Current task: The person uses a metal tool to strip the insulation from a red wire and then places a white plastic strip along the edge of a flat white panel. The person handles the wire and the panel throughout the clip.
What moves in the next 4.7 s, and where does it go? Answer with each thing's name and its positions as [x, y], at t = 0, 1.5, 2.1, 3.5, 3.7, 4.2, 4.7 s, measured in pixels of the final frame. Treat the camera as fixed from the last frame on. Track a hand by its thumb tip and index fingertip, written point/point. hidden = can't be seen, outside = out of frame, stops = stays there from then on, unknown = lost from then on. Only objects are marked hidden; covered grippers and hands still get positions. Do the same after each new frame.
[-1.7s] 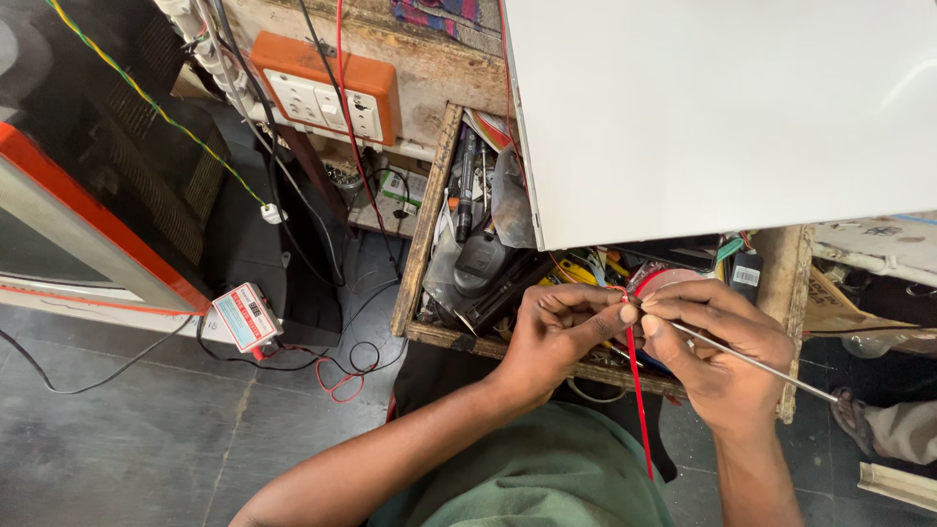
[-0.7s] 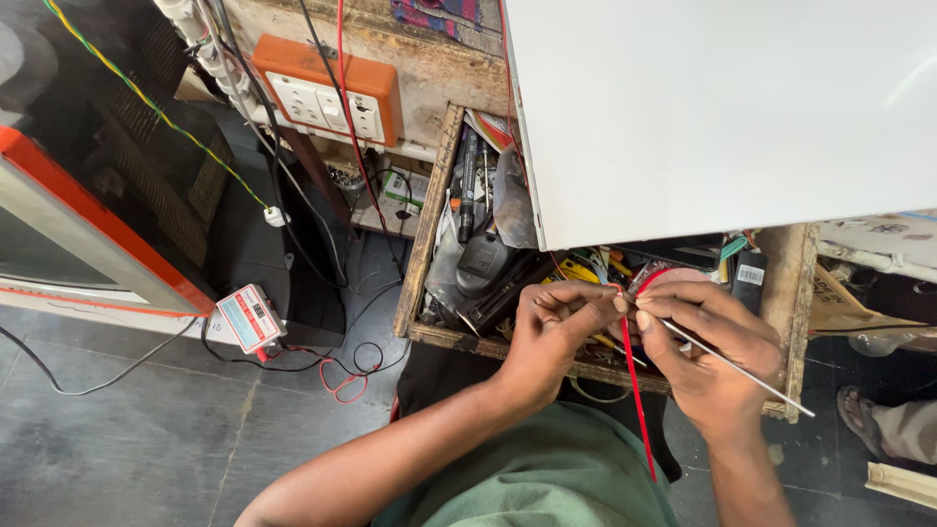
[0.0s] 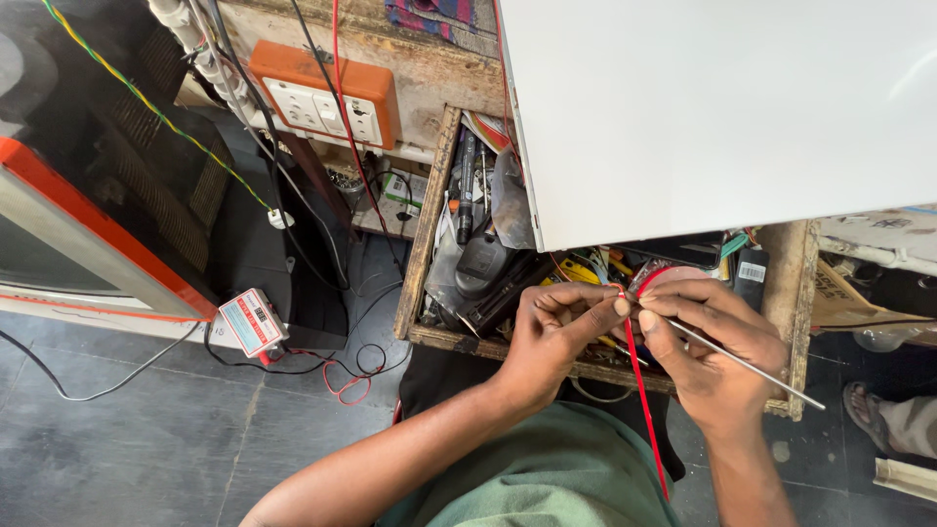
metal tweezers: [729, 356] [732, 351] [726, 359] [711, 368] [704, 369] [700, 371] [711, 373]

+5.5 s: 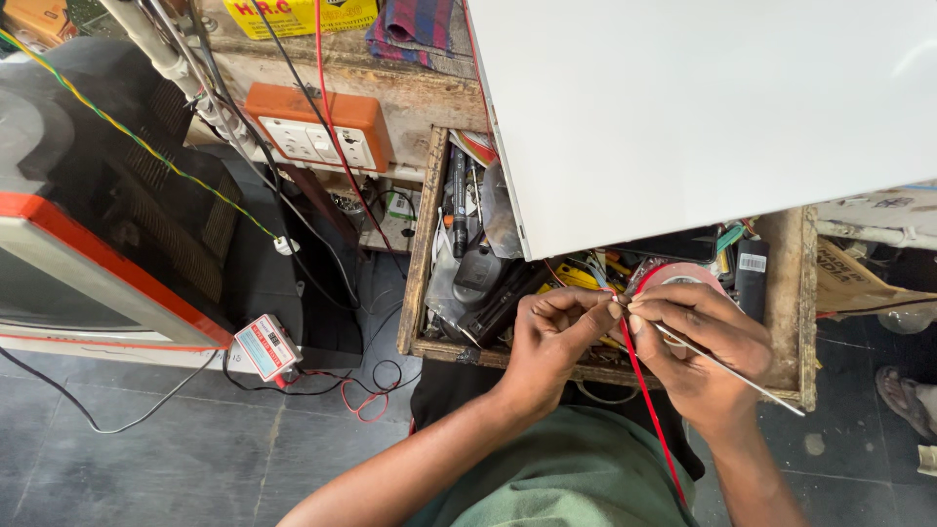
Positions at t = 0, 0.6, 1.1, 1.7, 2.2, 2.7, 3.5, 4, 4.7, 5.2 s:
metal tweezers: [713, 359] [687, 381] [685, 384] [714, 370] [697, 383] [711, 378] [685, 385] [679, 384] [712, 375] [713, 376]
thin red wire: [647, 398] [643, 406] [645, 418] [647, 410] [646, 411] [648, 412] [643, 412] [643, 421] [649, 413] [649, 411]

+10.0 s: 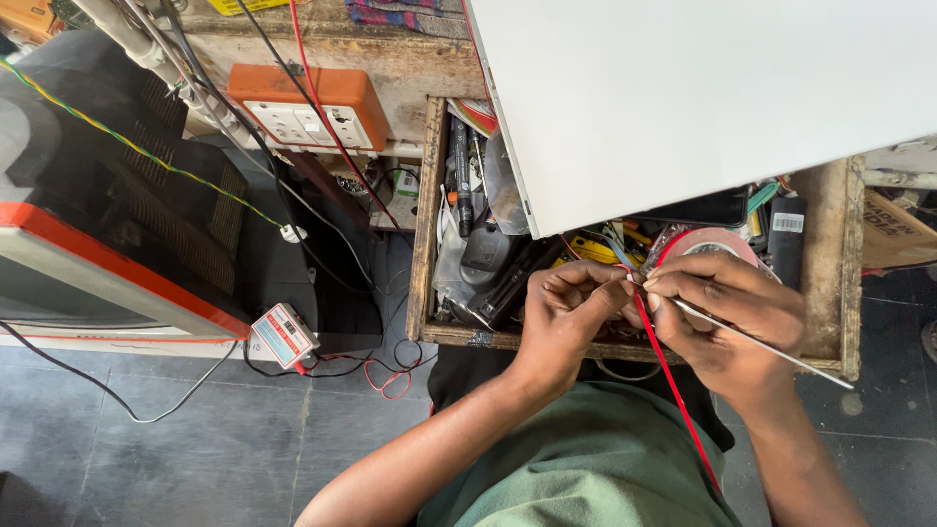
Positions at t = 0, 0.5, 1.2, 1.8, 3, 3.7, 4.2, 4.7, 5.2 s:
metal tweezers: [747, 338] [740, 334] [743, 332] [717, 355] [719, 345] [725, 339] [732, 333] stops
right hand: [652, 296]/[659, 276] [647, 292]/[651, 270] stops

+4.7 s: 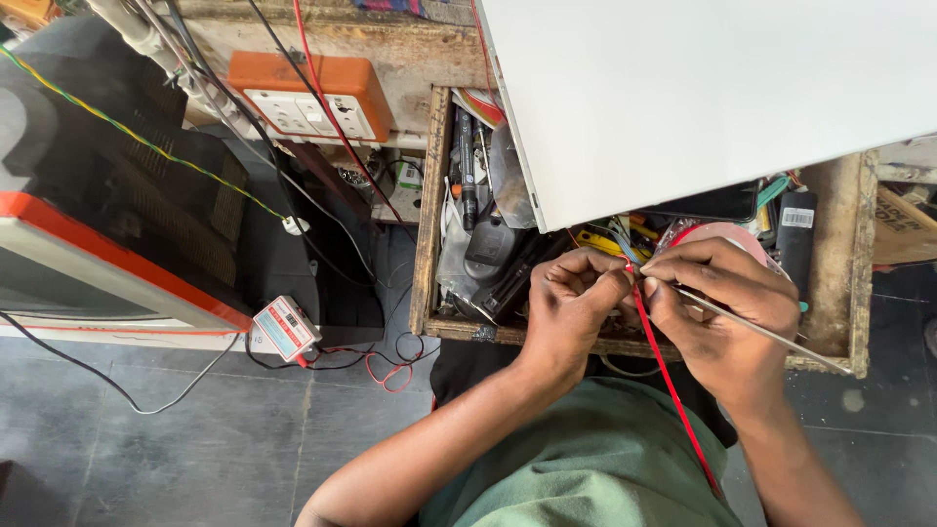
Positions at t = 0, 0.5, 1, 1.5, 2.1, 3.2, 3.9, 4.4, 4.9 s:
metal tweezers: [747, 324] [742, 324] [743, 325] [747, 326] [745, 325] [766, 309] stops
thin red wire: [668, 381] [674, 384] [674, 383] [676, 384] [676, 387] [684, 386] stops

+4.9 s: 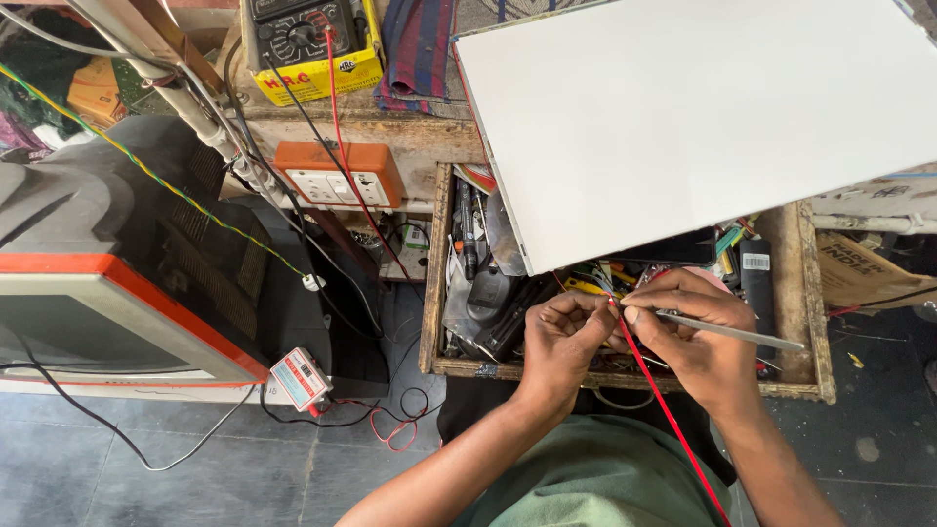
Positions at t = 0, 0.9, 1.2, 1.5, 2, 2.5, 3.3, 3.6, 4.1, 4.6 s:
metal tweezers: [712, 328] [709, 332] [706, 333] [718, 336] [717, 336] [717, 339] [706, 379] [719, 403] [696, 417] [691, 424]
thin red wire: [663, 408] [663, 410] [664, 410] [667, 413] [669, 414] [670, 416] [680, 406] [724, 458] [630, 329] [629, 334]
left hand: [612, 307]/[618, 308] [612, 306]/[618, 309] [618, 312]/[622, 315] [613, 309]/[620, 308] [612, 307]/[620, 310] [612, 311]/[620, 311] [614, 309]/[621, 307] [616, 314]/[621, 308] [607, 322]/[614, 326] [603, 322]/[609, 325]
right hand: [632, 311]/[627, 296] [631, 312]/[629, 294] [630, 309]/[629, 290] [636, 312]/[633, 298] [636, 312]/[633, 298] [635, 314]/[633, 299] [651, 323]/[650, 300] [651, 361]/[647, 346] [654, 370]/[659, 344] [655, 371]/[658, 347]

